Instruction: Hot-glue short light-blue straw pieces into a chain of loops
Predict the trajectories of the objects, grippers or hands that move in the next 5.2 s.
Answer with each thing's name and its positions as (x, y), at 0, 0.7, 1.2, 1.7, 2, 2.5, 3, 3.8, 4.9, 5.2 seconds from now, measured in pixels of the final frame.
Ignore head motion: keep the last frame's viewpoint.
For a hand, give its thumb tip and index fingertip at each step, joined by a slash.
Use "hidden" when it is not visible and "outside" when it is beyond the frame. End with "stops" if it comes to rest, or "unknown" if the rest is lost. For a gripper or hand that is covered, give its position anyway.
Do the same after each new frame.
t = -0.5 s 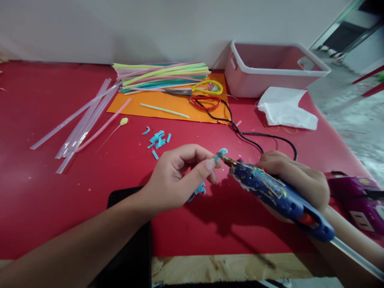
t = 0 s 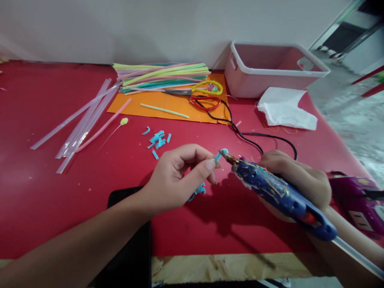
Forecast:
blue hot glue gun: (278, 194) (280, 195) (278, 199) (285, 196) (283, 196) (273, 195) (273, 195) (276, 195) (279, 195) (284, 177)
right hand: (255, 179)/(253, 176) (258, 181)/(257, 176) (257, 183)/(256, 181) (258, 180)/(257, 176) (258, 180)/(256, 176) (260, 183)/(254, 177) (257, 181)/(252, 178) (257, 179)/(255, 176) (255, 178)/(254, 176) (260, 175)/(260, 162)

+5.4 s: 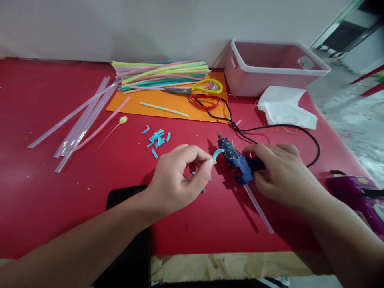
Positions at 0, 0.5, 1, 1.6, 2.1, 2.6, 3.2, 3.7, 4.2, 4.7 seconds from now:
curved light-blue straw piece: (217, 152) (235, 179) (237, 184) (236, 182) (234, 179) (234, 176) (233, 177) (243, 188) (245, 187) (239, 183)
left hand: (211, 162)/(209, 173) (223, 186)/(219, 194) (226, 192)/(224, 198) (229, 189)/(226, 198) (223, 188)/(221, 193) (223, 180)/(222, 182) (222, 181)/(221, 187) (237, 196)/(235, 196) (241, 197)/(237, 200) (229, 189)/(229, 196)
right hand: (259, 168)/(245, 154) (239, 181)/(241, 177) (240, 191)/(245, 197) (237, 181)/(242, 182) (240, 191)/(242, 181) (239, 180)/(239, 180) (238, 177)/(240, 178) (242, 183)/(247, 188) (243, 184)/(249, 187) (246, 178)/(250, 180)

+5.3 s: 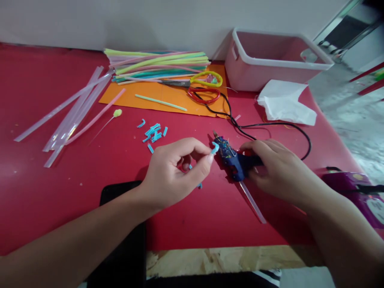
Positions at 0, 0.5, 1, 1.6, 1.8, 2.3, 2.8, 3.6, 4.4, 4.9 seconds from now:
blue hot glue gun: (233, 160) (268, 182) (258, 181) (265, 179) (261, 179) (259, 181) (261, 182) (264, 182) (270, 181) (272, 185)
curved light-blue straw piece: (215, 148) (208, 138) (210, 143) (211, 143) (210, 144) (210, 144) (211, 143) (213, 145) (219, 146) (219, 146)
left hand: (209, 158)/(208, 163) (206, 146)/(206, 148) (209, 151)/(210, 155) (210, 150)/(209, 153) (210, 150)/(209, 154) (211, 151)/(210, 154) (210, 152)/(211, 153) (212, 153)/(211, 153) (215, 155)/(214, 155) (216, 156)/(215, 157)
right hand: (254, 166)/(241, 152) (253, 176)/(256, 170) (254, 170)/(250, 169) (257, 168)/(254, 167) (251, 171)/(251, 167) (250, 171)/(249, 171) (252, 173)/(250, 171) (248, 175)/(253, 171) (252, 173)/(258, 169) (253, 172)/(258, 172)

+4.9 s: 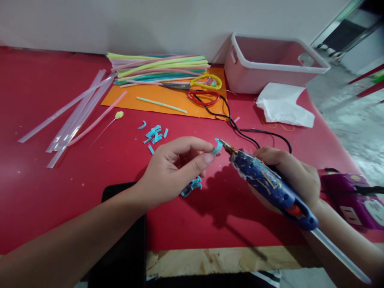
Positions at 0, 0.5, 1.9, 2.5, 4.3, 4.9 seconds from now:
blue hot glue gun: (269, 186) (273, 185) (278, 189) (277, 190) (267, 165) (231, 167)
curved light-blue straw piece: (218, 147) (219, 147) (219, 151) (221, 154) (215, 145) (230, 170)
left hand: (215, 157)/(214, 158) (216, 158)/(214, 158) (215, 158)/(216, 163) (218, 160)/(218, 166) (209, 153)/(210, 159) (218, 174)/(228, 176)
right hand: (251, 173)/(256, 173) (249, 175)/(256, 172) (251, 177)/(260, 173) (248, 176)/(258, 176) (255, 165)/(254, 153) (258, 170)/(248, 161)

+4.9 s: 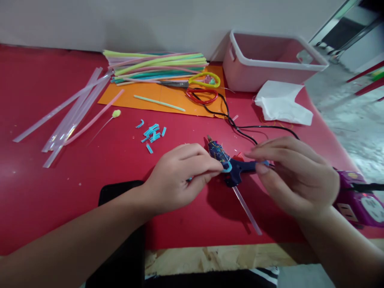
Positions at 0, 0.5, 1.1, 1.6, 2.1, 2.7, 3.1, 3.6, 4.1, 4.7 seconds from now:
blue hot glue gun: (229, 166) (229, 166) (229, 166) (229, 166) (229, 166) (229, 166) (229, 166) (229, 166) (228, 167) (262, 188)
curved light-blue straw piece: (228, 168) (235, 187) (236, 192) (238, 198) (236, 193) (238, 192) (239, 187) (236, 181) (210, 141) (213, 145)
left hand: (216, 172)/(226, 175) (214, 180)/(228, 186) (229, 189)/(228, 193) (225, 189)/(226, 197) (229, 189)/(226, 191) (232, 193)/(229, 193) (228, 193)/(227, 192) (224, 181)/(224, 184) (208, 148)/(205, 151) (210, 154)/(206, 155)
right hand: (256, 168)/(246, 159) (230, 192)/(232, 188) (230, 197)/(237, 198) (242, 186)/(236, 198) (240, 188)/(235, 191) (245, 184)/(236, 189) (226, 198)/(233, 187) (243, 166)/(231, 170) (246, 169)/(230, 155) (250, 177)/(244, 171)

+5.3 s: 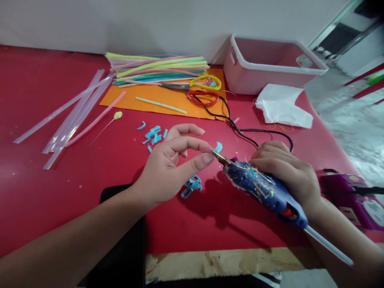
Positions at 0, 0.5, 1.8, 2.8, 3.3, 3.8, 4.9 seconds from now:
blue hot glue gun: (265, 189) (268, 193) (279, 194) (289, 200) (296, 200) (278, 182) (230, 163)
curved light-blue straw piece: (218, 148) (220, 151) (220, 160) (222, 161) (225, 168) (225, 168) (238, 199)
left hand: (214, 157)/(212, 155) (215, 159)/(213, 158) (217, 165)/(213, 166) (218, 164)/(213, 164) (220, 169)/(216, 171) (220, 169)/(215, 171) (226, 183)/(230, 191)
right hand: (252, 178)/(246, 175) (253, 180)/(247, 177) (262, 177)/(254, 175) (268, 180)/(259, 181) (267, 179)/(262, 179) (261, 174)/(260, 168) (228, 206)/(239, 202)

